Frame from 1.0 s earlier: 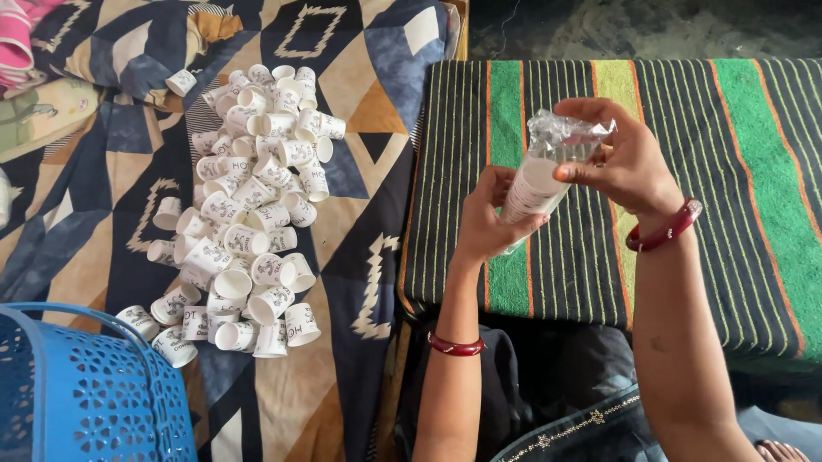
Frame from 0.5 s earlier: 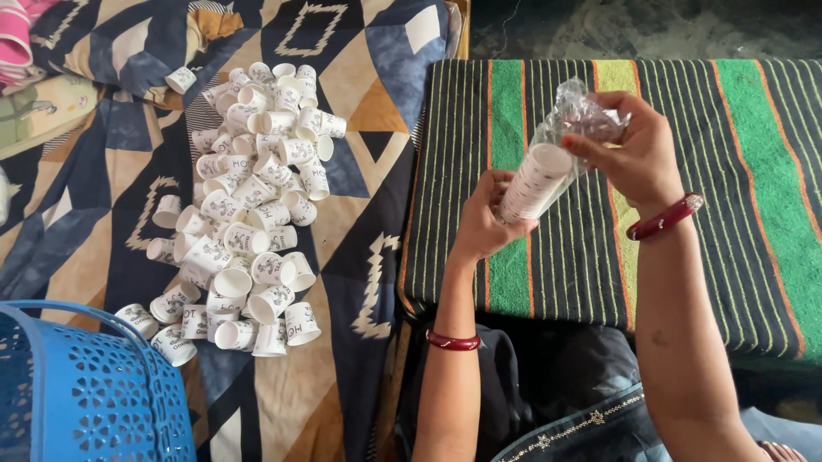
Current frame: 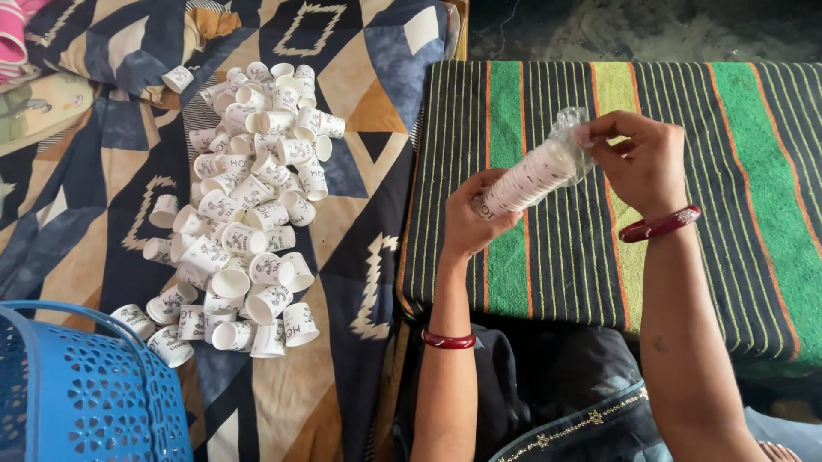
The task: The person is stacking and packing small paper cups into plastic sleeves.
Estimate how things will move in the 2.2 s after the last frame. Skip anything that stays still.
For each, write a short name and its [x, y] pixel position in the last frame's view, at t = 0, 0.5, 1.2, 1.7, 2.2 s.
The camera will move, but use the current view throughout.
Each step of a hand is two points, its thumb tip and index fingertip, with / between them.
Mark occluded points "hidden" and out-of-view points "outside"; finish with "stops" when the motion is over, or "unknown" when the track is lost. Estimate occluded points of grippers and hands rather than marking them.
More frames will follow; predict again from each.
stack of paper cups in a clear plastic sleeve: [529, 180] [531, 189] [531, 190] [529, 200] [516, 210]
left hand: [519, 216]/[508, 174] [523, 217]/[518, 176] [515, 212]/[512, 176] [513, 223]/[516, 183] [510, 228]/[522, 194]
right hand: [592, 136]/[587, 126] [580, 200]/[562, 172] [578, 218]/[578, 133] [575, 218]/[583, 160] [536, 228]/[535, 175]

